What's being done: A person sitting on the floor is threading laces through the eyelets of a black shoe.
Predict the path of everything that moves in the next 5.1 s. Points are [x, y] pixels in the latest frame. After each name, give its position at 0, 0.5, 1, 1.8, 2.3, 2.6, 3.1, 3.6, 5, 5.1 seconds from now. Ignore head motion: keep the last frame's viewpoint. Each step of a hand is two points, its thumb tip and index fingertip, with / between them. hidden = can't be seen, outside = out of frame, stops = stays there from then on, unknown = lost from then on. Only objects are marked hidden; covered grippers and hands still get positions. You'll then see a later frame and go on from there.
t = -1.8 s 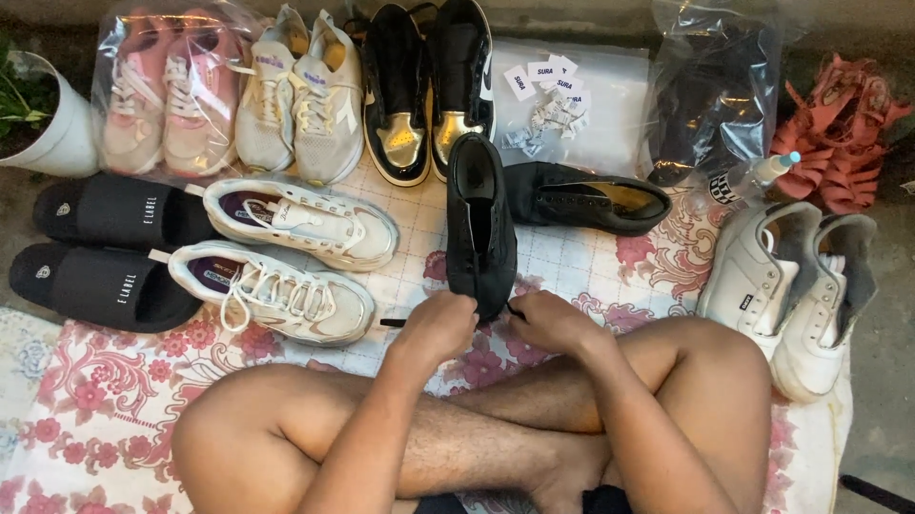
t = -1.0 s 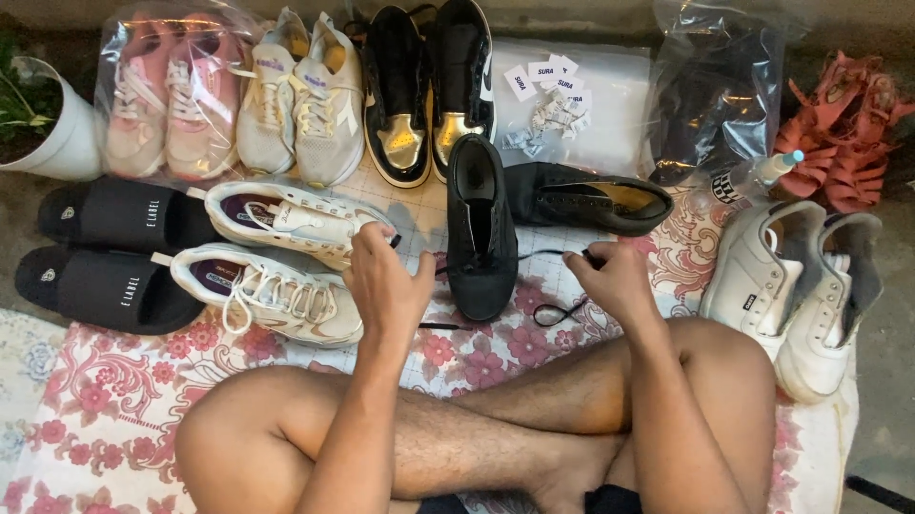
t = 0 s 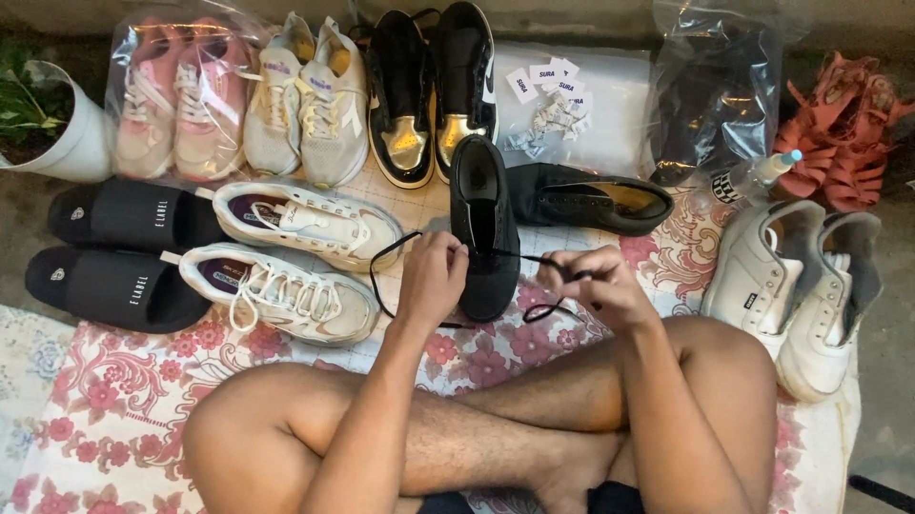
black shoelace: [500, 256] [511, 244] [535, 254] [547, 244] [536, 256] [414, 256] [365, 222] [415, 249] [486, 257] [486, 256]
left hand: [465, 250]/[459, 256] [455, 245]/[449, 250] [449, 248]/[444, 253] [459, 261]/[457, 266] [497, 264]/[481, 243] [493, 265]/[487, 251] [487, 261]/[483, 270] [485, 252]/[488, 248] [445, 225]/[447, 228] [444, 225]/[446, 226]
right hand: [561, 290]/[589, 299] [596, 233]/[615, 256] [612, 238]/[633, 256] [697, 239]/[720, 274] [632, 274]/[662, 310] [505, 249]/[537, 303] [371, 233]/[352, 193] [498, 266]/[486, 237] [545, 303]/[553, 293] [552, 306]/[562, 298]

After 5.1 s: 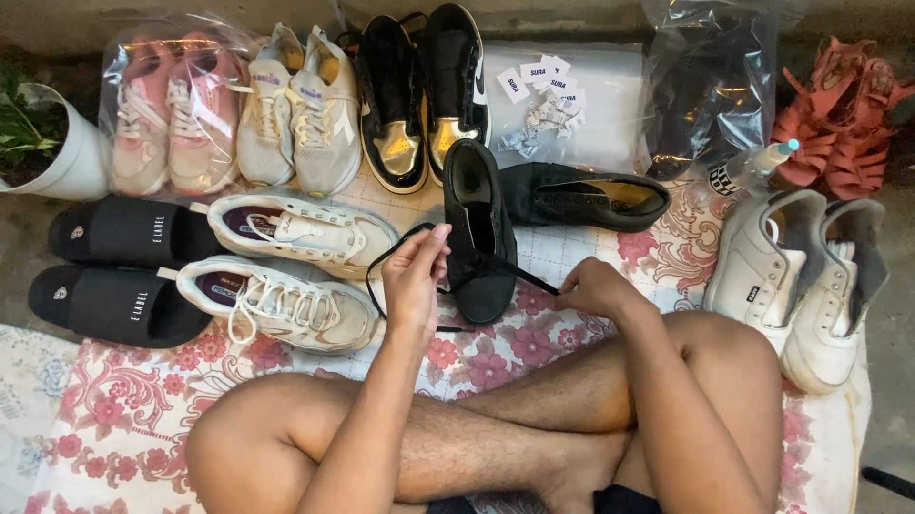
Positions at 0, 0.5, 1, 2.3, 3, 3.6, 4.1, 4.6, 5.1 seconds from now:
black shoelace: [486, 260] [487, 260] [485, 258] [482, 267] [478, 269] [483, 278] [478, 275] [482, 275] [474, 284]
left hand: [442, 230]/[444, 231] [436, 229]/[438, 228] [415, 222]/[418, 218] [488, 253]/[480, 254] [457, 239]/[456, 227] [418, 233]/[415, 216] [471, 270]/[483, 251] [476, 274]/[483, 257] [460, 249]/[467, 239]
right hand: [555, 307]/[565, 299] [585, 323]/[617, 305] [589, 331]/[621, 307] [476, 286]/[496, 278] [499, 295]/[498, 283] [559, 339]/[559, 341] [481, 303]/[478, 294] [480, 295]/[483, 280] [468, 312]/[474, 316]

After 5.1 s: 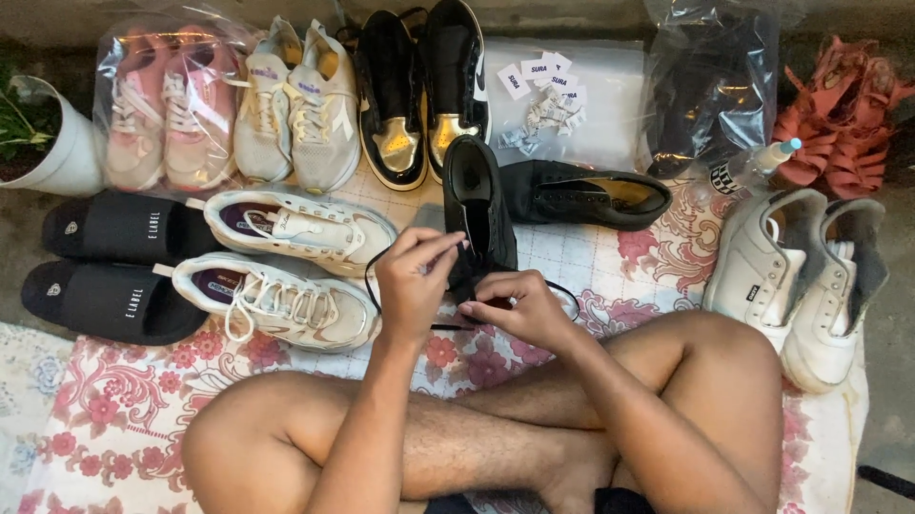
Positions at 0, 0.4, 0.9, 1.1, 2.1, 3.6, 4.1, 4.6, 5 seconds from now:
black shoelace: [473, 278] [477, 277] [456, 271] [458, 268] [464, 247] [432, 232] [425, 229] [424, 234] [426, 237]
left hand: [459, 243]/[466, 233] [441, 237]/[445, 226] [448, 245]/[447, 234] [448, 242]/[447, 229] [466, 240]/[457, 231] [335, 211]/[349, 192] [303, 207]/[298, 182] [329, 211]/[307, 176] [366, 219]/[343, 180]
right hand: [467, 307]/[473, 311] [478, 336]/[482, 331] [485, 272]/[480, 236] [483, 271]/[476, 236] [489, 239]/[475, 228] [546, 240]/[543, 239] [547, 241]/[544, 241] [564, 252]/[562, 255] [587, 260]/[590, 266]

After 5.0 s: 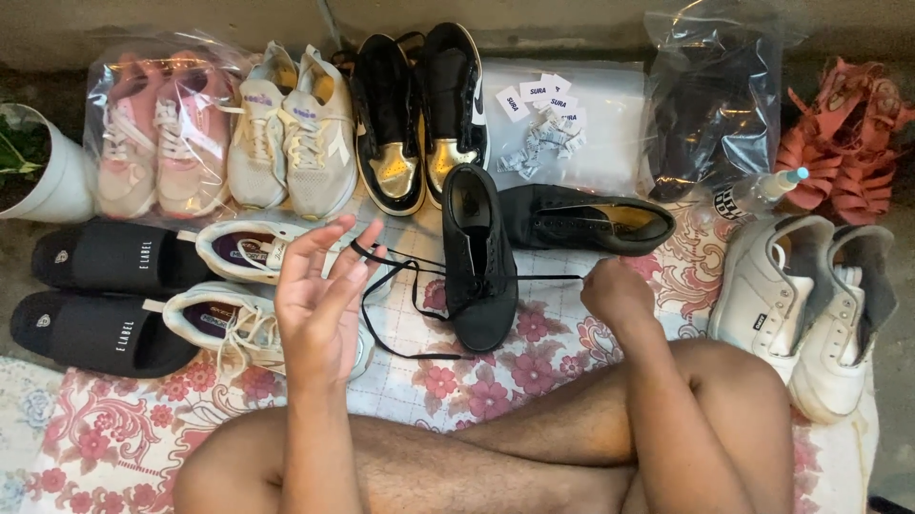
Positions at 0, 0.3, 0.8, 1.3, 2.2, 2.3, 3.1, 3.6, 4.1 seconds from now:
black shoelace: [423, 273] [423, 272] [416, 277] [414, 274] [428, 287] [429, 289] [480, 292] [480, 297] [453, 288]
left hand: [359, 269]/[335, 229] [367, 264]/[347, 232] [371, 264]/[359, 237] [346, 259]/[336, 231] [388, 276]/[372, 240] [394, 278]/[383, 243] [496, 347]/[492, 330] [480, 332]/[473, 338] [425, 286]/[427, 299]
right hand: [589, 287]/[592, 293] [593, 295]/[600, 294] [482, 276]/[478, 268] [473, 289]/[465, 268] [473, 313]/[469, 317] [479, 317]/[475, 321] [511, 339]/[504, 341] [500, 334]/[493, 334] [498, 286]/[504, 276]

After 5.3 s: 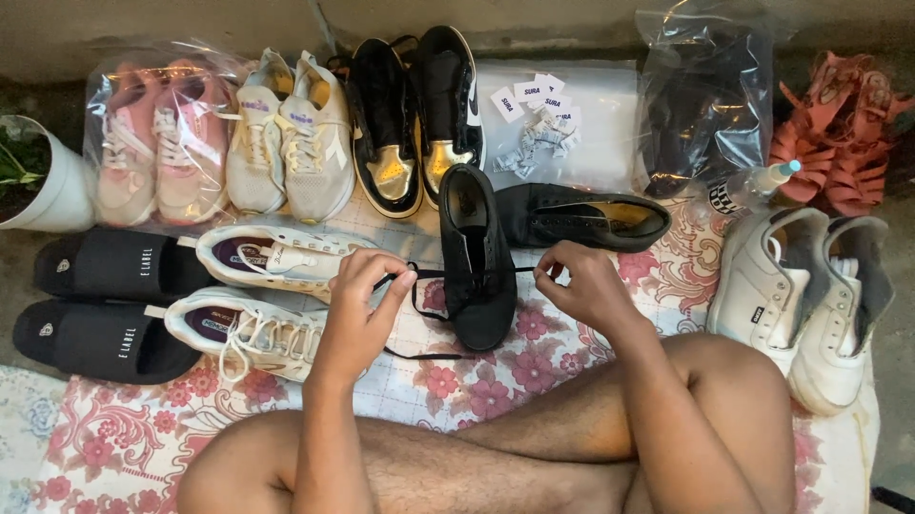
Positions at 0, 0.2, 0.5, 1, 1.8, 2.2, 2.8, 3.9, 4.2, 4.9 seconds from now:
black lace-up shoe: [476, 258] [476, 258] [476, 258] [476, 258] [473, 253] [470, 250] [500, 232] [496, 245] [496, 246] [502, 252]
black shoelace: [450, 278] [450, 281] [450, 280] [452, 284] [460, 288] [459, 286] [469, 280] [449, 300] [449, 301] [446, 294]
left hand: [410, 271]/[411, 284] [406, 273]/[407, 280] [404, 273]/[407, 278] [407, 284]/[409, 293] [465, 259]/[436, 255] [442, 261]/[436, 255] [453, 255]/[458, 257] [455, 268]/[458, 253] [458, 269]/[461, 256] [469, 279]/[466, 274]
right hand: [539, 276]/[543, 274] [545, 279]/[553, 278] [569, 284]/[576, 285] [574, 288]/[577, 288] [487, 259]/[510, 230] [476, 257]/[501, 226] [493, 247]/[519, 203] [491, 253]/[512, 211] stops

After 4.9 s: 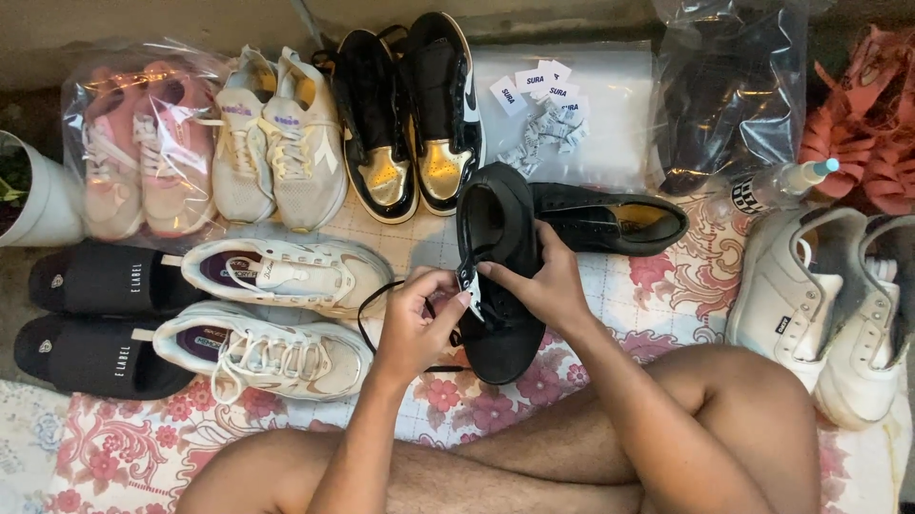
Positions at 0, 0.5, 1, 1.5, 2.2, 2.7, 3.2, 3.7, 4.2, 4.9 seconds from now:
black lace-up shoe: [500, 273] [499, 265] [495, 268] [477, 275] [466, 276] stops
black shoelace: [443, 314] [443, 313] [441, 314] [446, 314] [451, 309] [452, 307] [435, 311] [426, 294] [433, 289] [456, 296]
left hand: [468, 298]/[464, 293] [458, 292]/[456, 291] [462, 295]/[458, 292] [451, 288]/[450, 289] [457, 292]/[454, 279] [458, 301]/[450, 283] [437, 277]/[441, 263] [406, 275]/[425, 250] [396, 284]/[424, 240] [425, 308]/[436, 249]
right hand: [484, 269]/[516, 223] [484, 266]/[528, 213] [480, 287]/[540, 186] [478, 278]/[499, 233] [465, 302]/[468, 290] [471, 291]/[469, 287] [467, 289]/[468, 285] [474, 315]/[468, 299] [469, 321]/[466, 317] [482, 311]/[472, 315]

